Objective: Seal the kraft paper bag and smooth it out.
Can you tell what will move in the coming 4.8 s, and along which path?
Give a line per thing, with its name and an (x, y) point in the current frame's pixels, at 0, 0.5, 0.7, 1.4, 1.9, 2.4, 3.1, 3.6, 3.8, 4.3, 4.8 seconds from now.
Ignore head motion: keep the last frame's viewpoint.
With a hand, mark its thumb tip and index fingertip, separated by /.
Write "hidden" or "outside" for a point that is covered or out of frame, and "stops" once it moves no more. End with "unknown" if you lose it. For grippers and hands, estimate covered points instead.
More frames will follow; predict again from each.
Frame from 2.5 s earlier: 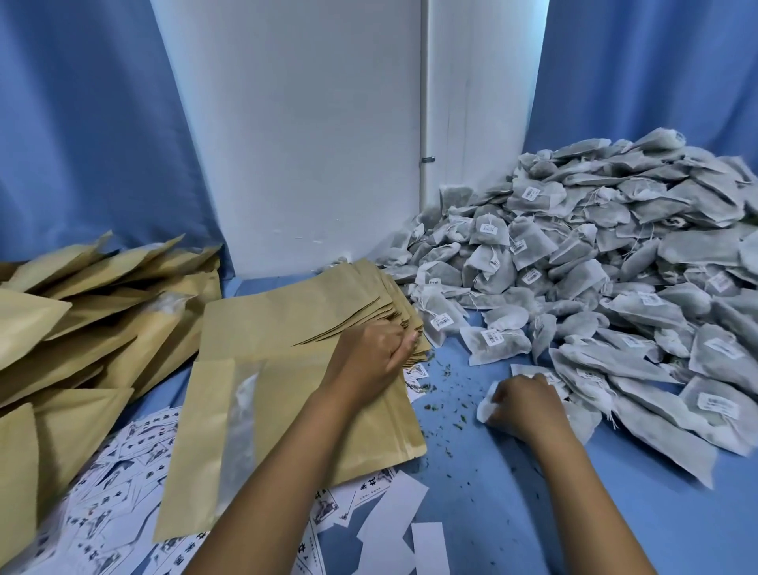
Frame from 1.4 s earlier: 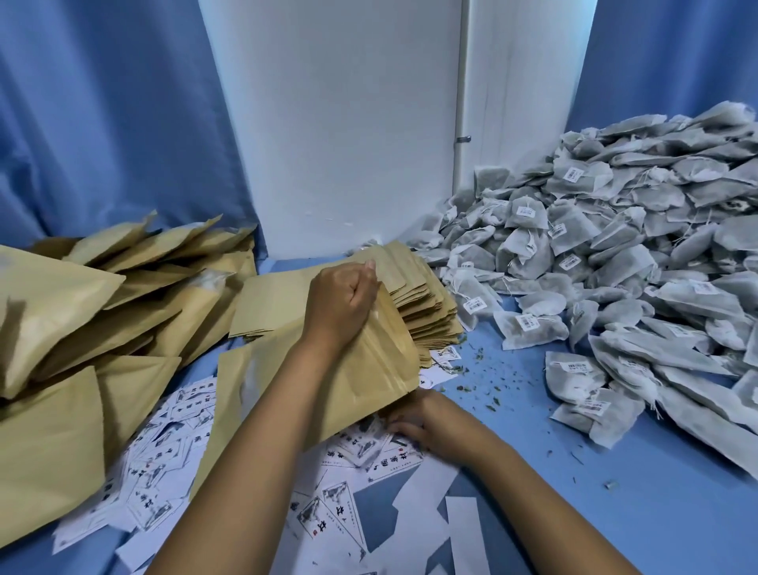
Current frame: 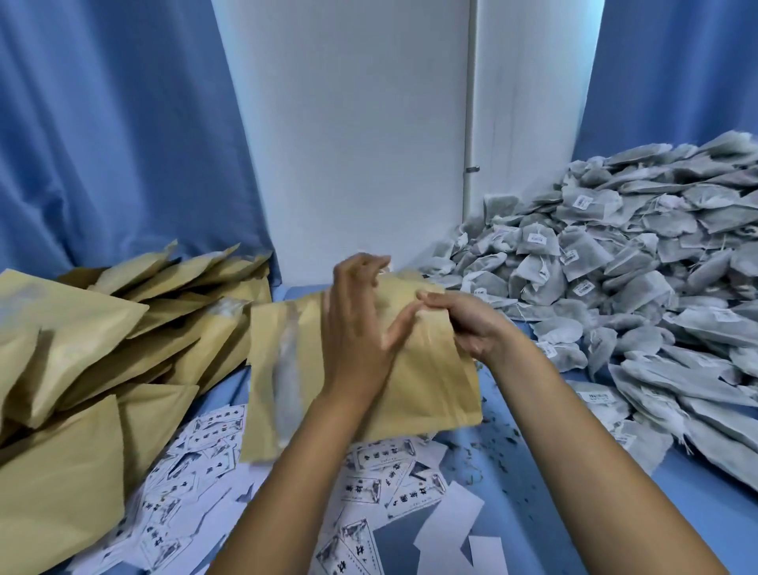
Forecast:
kraft paper bag with clear window: (361, 368) (385, 332) (394, 332) (393, 330) (368, 338) (372, 342) (366, 348) (362, 348) stops
left hand: (416, 295)/(385, 260) (383, 381)/(382, 378) (382, 389)/(376, 385) (367, 381)/(382, 385) (373, 383)/(394, 390) (377, 403)/(374, 396) (386, 404)/(379, 395) (386, 399)/(380, 389) (382, 400)/(379, 390) (381, 396)/(377, 396) (375, 401)/(377, 413)
right hand: (416, 299)/(402, 299) (440, 345)/(442, 345) (459, 341)/(459, 351) (383, 372)/(381, 363) (448, 315)/(468, 322) (437, 344)/(442, 348) (422, 354)/(426, 355) (401, 368)/(406, 374) (397, 368)/(402, 373) (384, 383)/(392, 385) (377, 390)/(388, 397)

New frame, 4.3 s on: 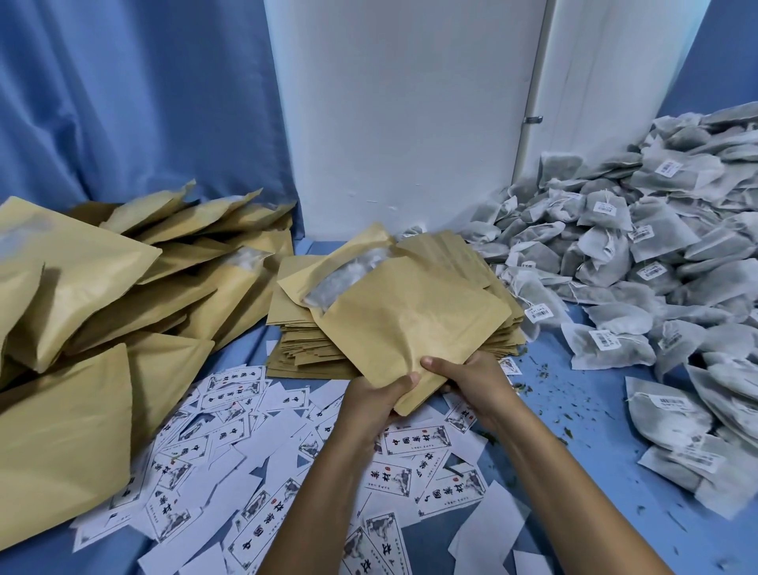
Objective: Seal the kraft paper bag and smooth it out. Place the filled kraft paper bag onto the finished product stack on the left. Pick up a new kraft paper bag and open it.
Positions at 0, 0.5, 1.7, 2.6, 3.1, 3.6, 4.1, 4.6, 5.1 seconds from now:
kraft paper bag with clear window: (392, 317) (391, 313) (396, 306) (155, 196) (29, 228) (29, 228) (29, 228) (29, 228) hidden
kraft paper bag: (284, 305) (284, 305) (284, 305) (284, 305) (348, 292) (341, 358) (390, 414) (436, 422) (430, 422)
left hand: (416, 376)/(410, 374) (410, 381)/(411, 395) (362, 365)/(367, 376) (52, 265)/(71, 259) (243, 322)/(246, 335) (273, 375)/(258, 364) (511, 385)/(480, 385) (531, 389)/(506, 394) (529, 391)/(514, 406)
right hand: (421, 361)/(430, 364) (413, 368)/(424, 377) (488, 332)/(478, 327) (230, 264)/(232, 254) (316, 345)/(331, 326) (426, 345)/(453, 326) (496, 373)/(497, 381) (524, 375)/(508, 390) (519, 388)/(517, 402)

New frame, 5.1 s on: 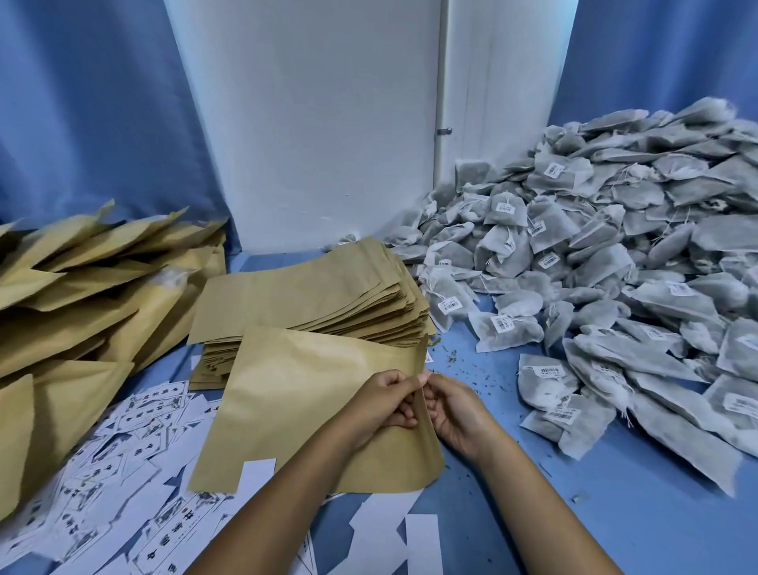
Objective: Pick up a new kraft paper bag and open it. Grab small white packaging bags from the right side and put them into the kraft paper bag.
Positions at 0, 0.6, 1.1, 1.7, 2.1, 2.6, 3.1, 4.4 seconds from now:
kraft paper bag: (317, 409) (316, 410) (316, 411) (314, 414) (327, 421) (354, 370) (367, 397) (400, 406)
bunch of small white sachets: (563, 404) (563, 404) (563, 404) (563, 404) (563, 404) (563, 404) (563, 404) (569, 382)
left hand: (427, 375)/(417, 390) (420, 379)/(410, 393) (421, 378)/(416, 394) (419, 366)/(426, 352) (424, 366)/(435, 368) (431, 355)/(440, 365) (472, 351)/(475, 362) (486, 334)/(491, 342)
right hand: (419, 373)/(415, 385) (421, 374)/(418, 389) (420, 375)/(416, 390) (428, 384)/(430, 388) (450, 383)/(449, 382) (489, 383)/(486, 384) (491, 333)/(472, 317) (525, 414)/(538, 376)

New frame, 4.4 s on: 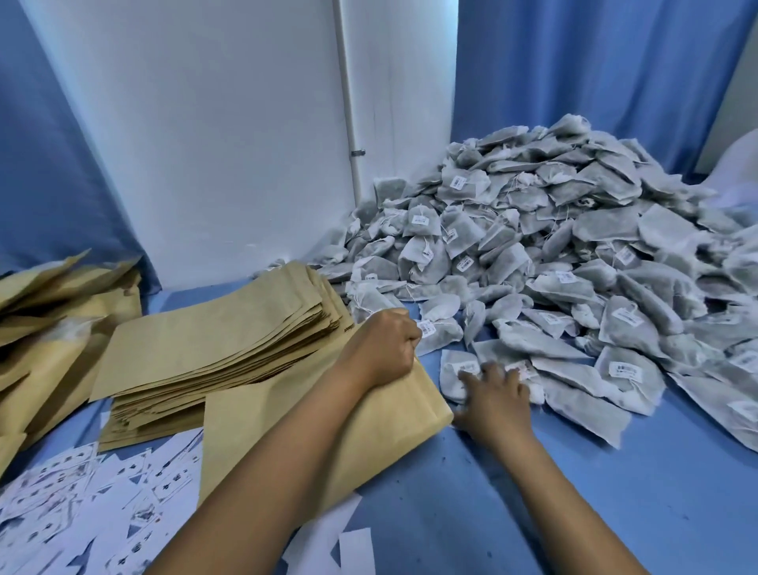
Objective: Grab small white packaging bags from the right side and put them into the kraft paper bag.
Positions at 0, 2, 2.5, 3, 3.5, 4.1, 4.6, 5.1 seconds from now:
kraft paper bag: (320, 427) (295, 452) (298, 438) (300, 424) (304, 428) (172, 462) (116, 487) (123, 482)
small white sachet: (539, 341) (539, 341) (539, 341) (539, 341) (442, 320) hidden hidden hidden
left hand: (400, 343)/(403, 350) (392, 365)/(398, 373) unknown
right hand: (449, 411)/(459, 374) (406, 376)/(404, 389) unknown

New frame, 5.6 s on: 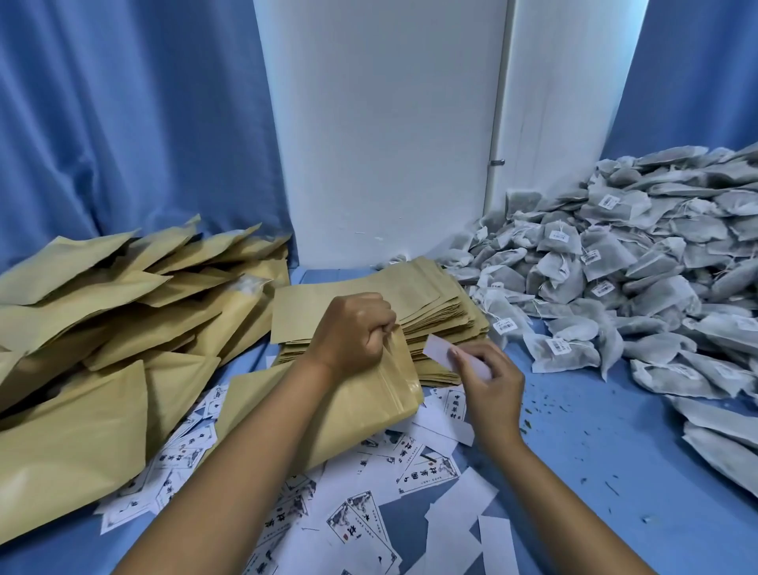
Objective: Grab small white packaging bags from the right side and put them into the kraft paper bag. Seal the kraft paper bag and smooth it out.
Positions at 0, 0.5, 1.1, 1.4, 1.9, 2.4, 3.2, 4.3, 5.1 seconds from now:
kraft paper bag: (322, 403) (333, 412) (320, 336) (380, 286) (384, 337) (382, 336) (387, 333) (391, 331) (381, 337)
left hand: (371, 324)/(378, 336) (389, 326)/(391, 337) (441, 316)/(442, 291) (373, 326)/(352, 339) (383, 384)/(380, 374) (378, 381)/(380, 369) (405, 388)/(398, 381) (390, 386)/(393, 395) (355, 397)/(363, 391)
right hand: (449, 356)/(449, 360) (389, 374)/(391, 376) (422, 295)/(410, 288) (454, 318)/(459, 304) (455, 326)/(455, 334) (438, 355)/(449, 364) (422, 367)/(429, 373) (430, 365)/(436, 362) (454, 346)/(453, 349)

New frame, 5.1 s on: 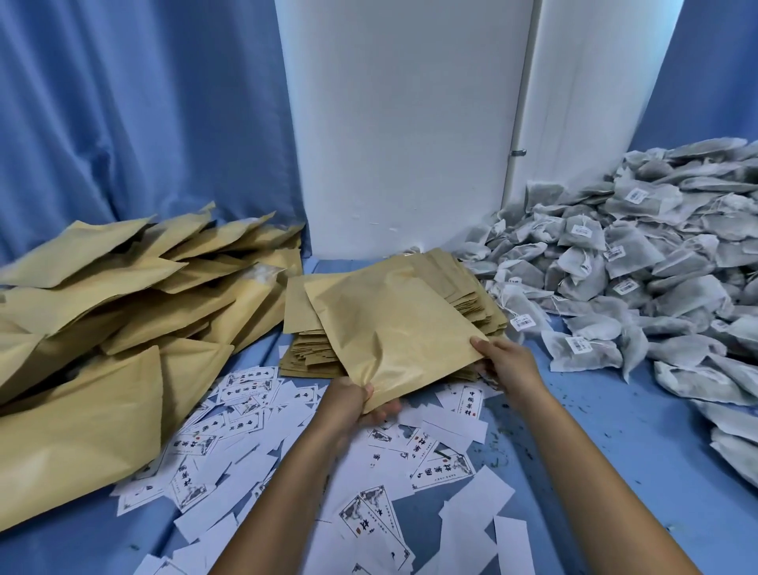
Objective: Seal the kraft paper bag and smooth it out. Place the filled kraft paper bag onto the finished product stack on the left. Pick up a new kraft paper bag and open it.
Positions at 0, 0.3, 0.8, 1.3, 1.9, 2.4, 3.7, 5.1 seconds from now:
kraft paper bag: (393, 330) (372, 312) (263, 222) (130, 269) stops
kraft paper bag: (301, 305) (301, 305) (301, 305) (362, 293) (371, 331) (373, 399) (406, 406) (426, 377)
left hand: (369, 390)/(376, 384) (322, 351)/(318, 320) (167, 278)/(165, 252) (187, 318)/(181, 316) (303, 367)/(285, 361) (454, 369)/(437, 381) (491, 367)/(475, 392) (489, 340)/(490, 353)
right hand: (471, 341)/(470, 344) (430, 320)/(435, 310) (311, 269)/(322, 235) (367, 360)/(363, 323) (365, 380)/(369, 387) (476, 392)/(462, 370) (499, 389)/(481, 380) (515, 399)/(510, 386)

